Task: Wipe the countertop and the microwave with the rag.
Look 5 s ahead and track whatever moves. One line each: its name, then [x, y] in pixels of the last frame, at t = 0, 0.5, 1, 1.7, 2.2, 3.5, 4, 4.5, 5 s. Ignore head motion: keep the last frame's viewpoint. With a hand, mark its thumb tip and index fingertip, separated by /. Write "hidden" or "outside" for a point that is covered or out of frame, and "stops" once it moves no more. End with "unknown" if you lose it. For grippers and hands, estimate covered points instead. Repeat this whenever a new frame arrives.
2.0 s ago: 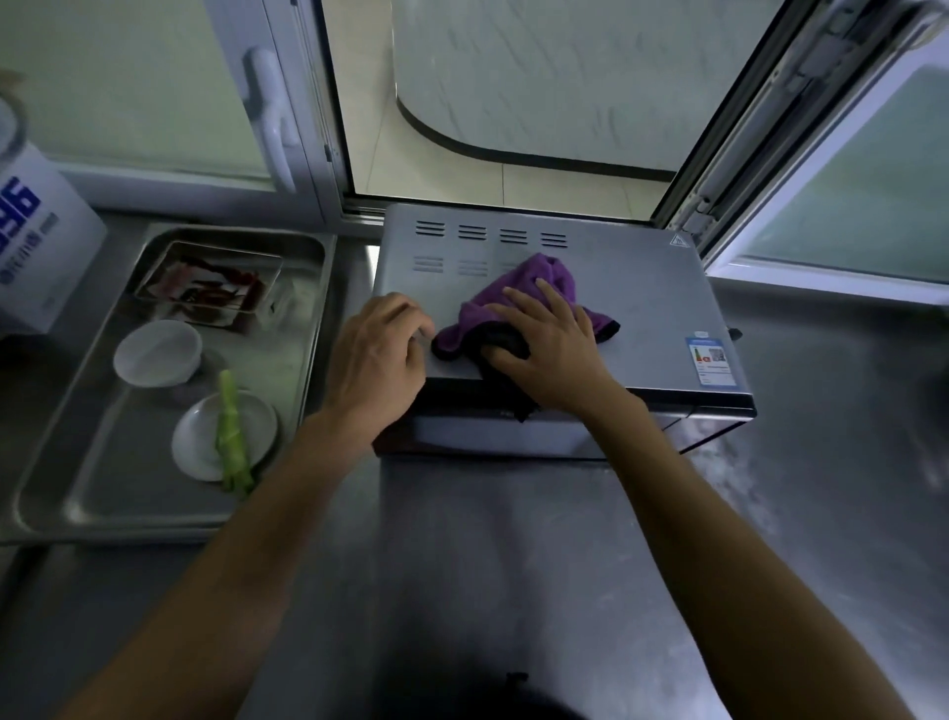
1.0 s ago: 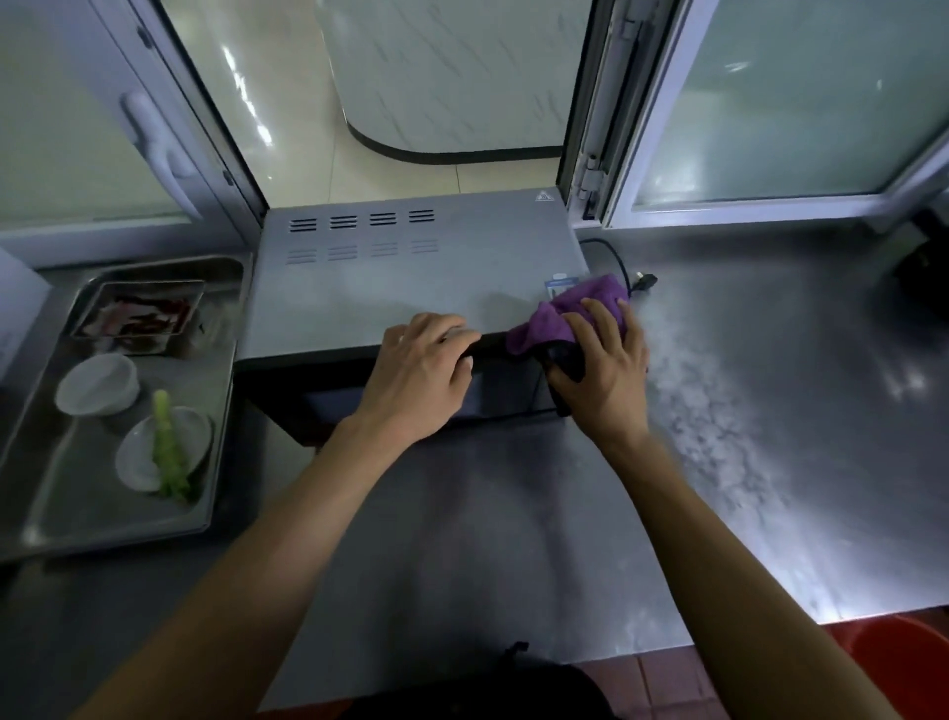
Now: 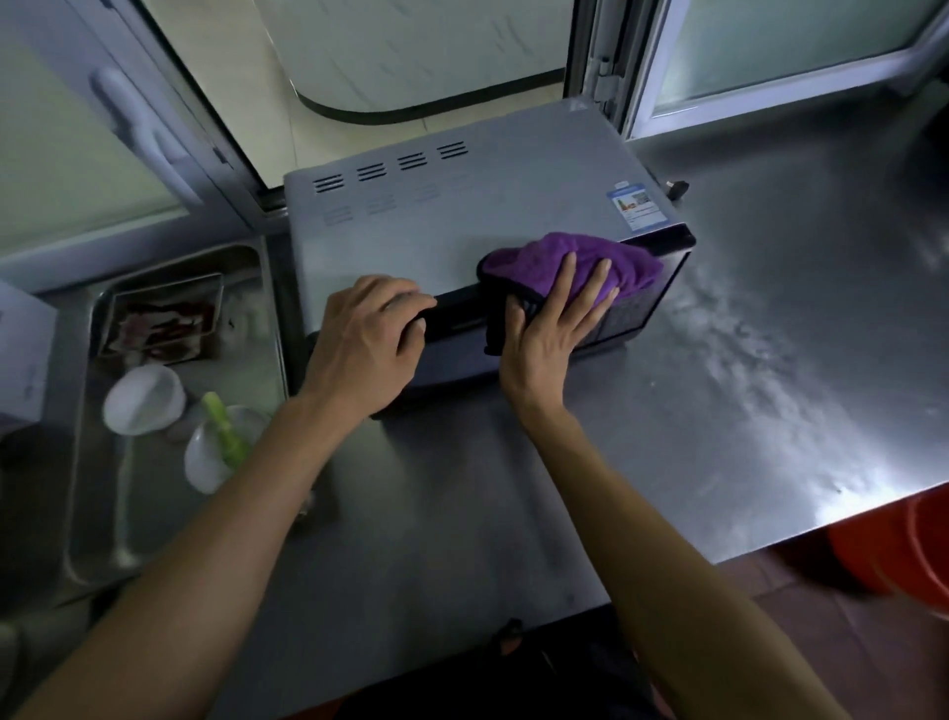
purple and black rag: [564, 273] [401, 334] [490, 326] [644, 289] [516, 345] [563, 335] [640, 308] [575, 341] [610, 371]
left hand: [413, 321]/[425, 300] [294, 337]/[321, 310] [433, 310]/[446, 292] [541, 284]/[563, 260] [419, 326]/[443, 292] [499, 342]/[522, 307] [553, 348]/[571, 321] [524, 412]/[526, 365] [582, 415]/[575, 377]
right hand: [516, 294]/[568, 261] [356, 357]/[412, 325] [435, 351]/[490, 321] [609, 292]/[652, 290] [474, 346]/[520, 344] [529, 337]/[569, 332] [616, 302]/[628, 301] [559, 348]/[563, 339] [607, 381]/[606, 367]

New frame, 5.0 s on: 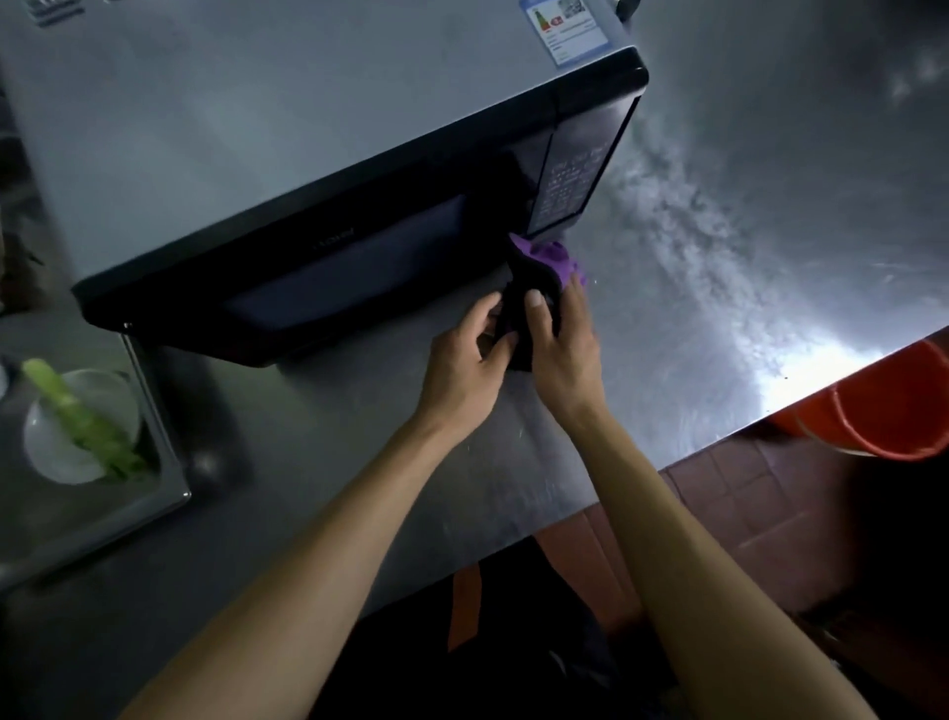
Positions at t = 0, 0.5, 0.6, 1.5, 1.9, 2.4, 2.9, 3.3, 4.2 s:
purple and black rag: [540, 279] [506, 319] [509, 317] [528, 268] [448, 308] [321, 371] [285, 415] [315, 456] [427, 449]
left hand: [508, 339]/[498, 291] [448, 360]/[452, 334] [483, 362]/[482, 328] [531, 332]/[510, 279] [450, 364]/[431, 316] [327, 420]/[306, 375] [297, 474]/[276, 429] [334, 517]/[315, 482] [446, 525]/[425, 487]
right hand: [536, 294]/[536, 272] [522, 343]/[518, 315] [522, 347]/[521, 313] [543, 291]/[538, 250] [460, 328]/[457, 287] [340, 381]/[333, 341] [313, 438]/[295, 398] [350, 484]/[328, 444] [478, 501]/[449, 458]

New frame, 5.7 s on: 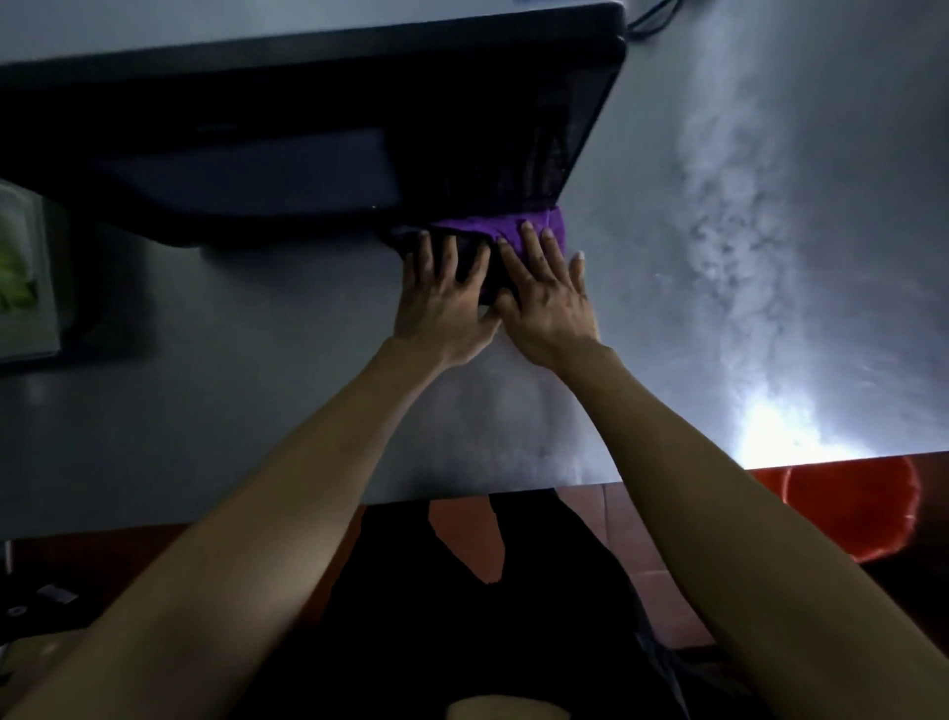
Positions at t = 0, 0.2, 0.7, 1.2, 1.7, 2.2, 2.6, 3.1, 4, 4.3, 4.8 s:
purple and black rag: [482, 243] [534, 242] [523, 318] [461, 337] [278, 369] [367, 388] [536, 410] [778, 423] outside outside outside
left hand: [499, 303]/[480, 241] [534, 299]/[536, 245] [505, 375]/[520, 334] [430, 394]/[440, 351] [252, 439]/[239, 396] [323, 457]/[333, 425] [491, 466]/[512, 440] [753, 464]/[804, 437] outside outside outside
right hand: [502, 290]/[508, 239] [563, 296]/[561, 248] [566, 362]/[559, 327] [485, 380]/[475, 335] [289, 404]/[265, 362] [391, 449]/[377, 410] [575, 474]/[563, 438] [843, 505]/[855, 467] outside outside outside

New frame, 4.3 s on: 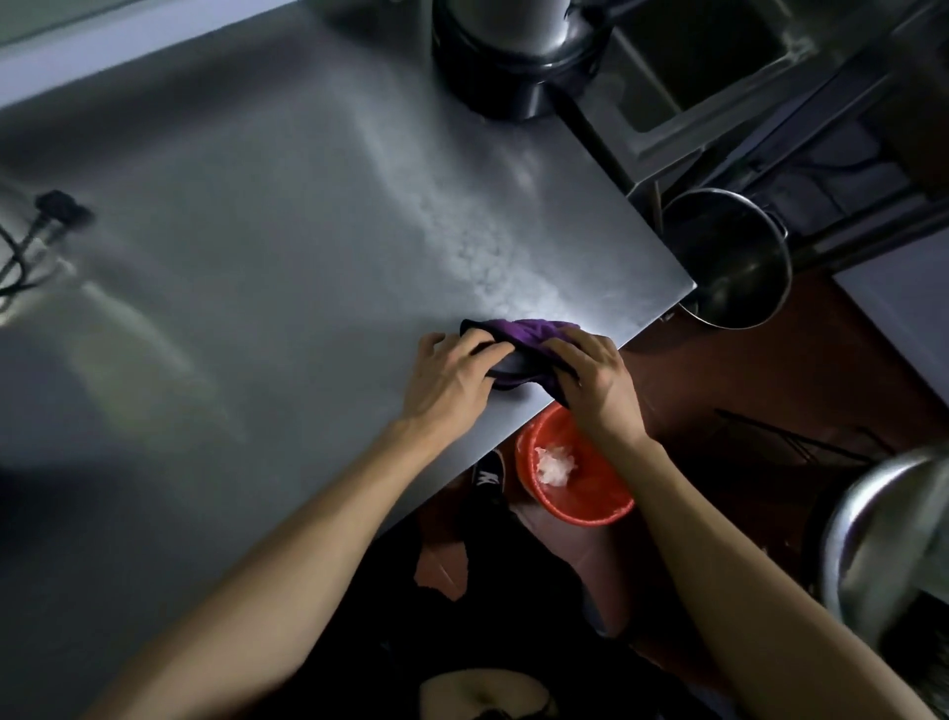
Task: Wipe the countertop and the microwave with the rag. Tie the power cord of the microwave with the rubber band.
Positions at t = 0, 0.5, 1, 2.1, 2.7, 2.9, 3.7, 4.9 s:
purple and black rag: [522, 349] [593, 300] [580, 312] [594, 305] stops
black microwave power cord: [25, 248] [25, 248] [25, 248] [25, 248] [25, 248] [25, 248] [25, 248] outside
left hand: [481, 378]/[502, 345] [583, 330]/[597, 298] [559, 333]/[549, 307] [158, 631]/[121, 595] outside [18, 677]/[20, 618] outside outside/[1, 242]
right hand: [564, 369]/[552, 343] [653, 308]/[635, 284] [604, 318]/[605, 293] [247, 551]/[241, 515] [125, 611]/[121, 571] [142, 544]/[137, 515] [100, 354]/[96, 335] [62, 236]/[55, 234]

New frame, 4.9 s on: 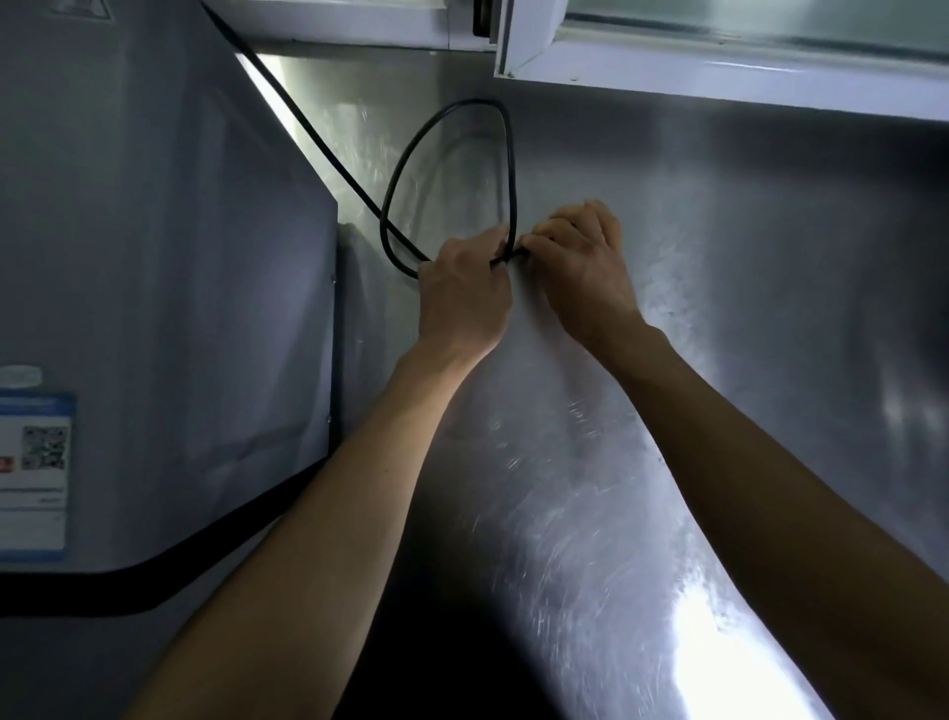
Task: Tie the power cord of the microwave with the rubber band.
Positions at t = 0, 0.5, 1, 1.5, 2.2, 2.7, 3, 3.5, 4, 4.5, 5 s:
black microwave power cord: [452, 200] [508, 228] [524, 289] [524, 336] [503, 290] [515, 377] [508, 414] [509, 426] [579, 357] [599, 217] [524, 184]
left hand: [491, 261]/[505, 243] [518, 290]/[520, 293] [495, 391]/[493, 374] [488, 431]/[479, 440] [472, 421]/[466, 381] [524, 495]/[552, 456] [482, 530]/[515, 495] [473, 536]/[455, 534] [488, 505]/[483, 467] [452, 364]/[473, 388] [438, 208]/[508, 194]
right hand: [544, 253]/[537, 244] [601, 282]/[597, 280] [696, 411]/[683, 409] [684, 543]/[670, 542] [595, 533]/[585, 515] [611, 525]/[619, 470] [551, 547]/[571, 472] [551, 593]/[573, 547] [734, 582]/[759, 546] [819, 423]/[808, 344] [602, 251]/[570, 231]

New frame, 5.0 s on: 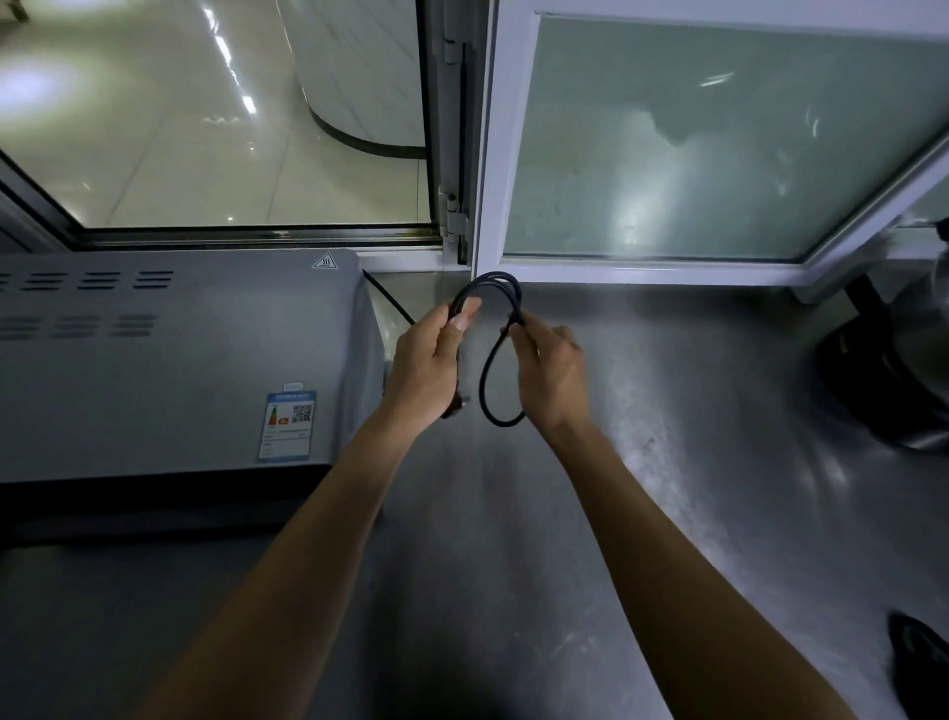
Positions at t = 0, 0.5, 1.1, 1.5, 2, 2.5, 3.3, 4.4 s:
black microwave power cord: [491, 319] [486, 315] [494, 331] [512, 339] [507, 332] [516, 325] [500, 304] [479, 249]
left hand: [462, 310]/[484, 306] [485, 319]/[494, 334] [499, 337]/[496, 308] [503, 351]/[496, 311] [509, 384]/[484, 348] [490, 361]/[493, 343] [479, 334]/[480, 348] [457, 287]/[460, 301]
right hand: [523, 328]/[511, 326] [492, 332]/[478, 334] [482, 346]/[481, 333] [505, 344]/[500, 316] [503, 345]/[493, 331] [520, 343]/[518, 325] [506, 316]/[515, 292] [527, 183]/[533, 145]

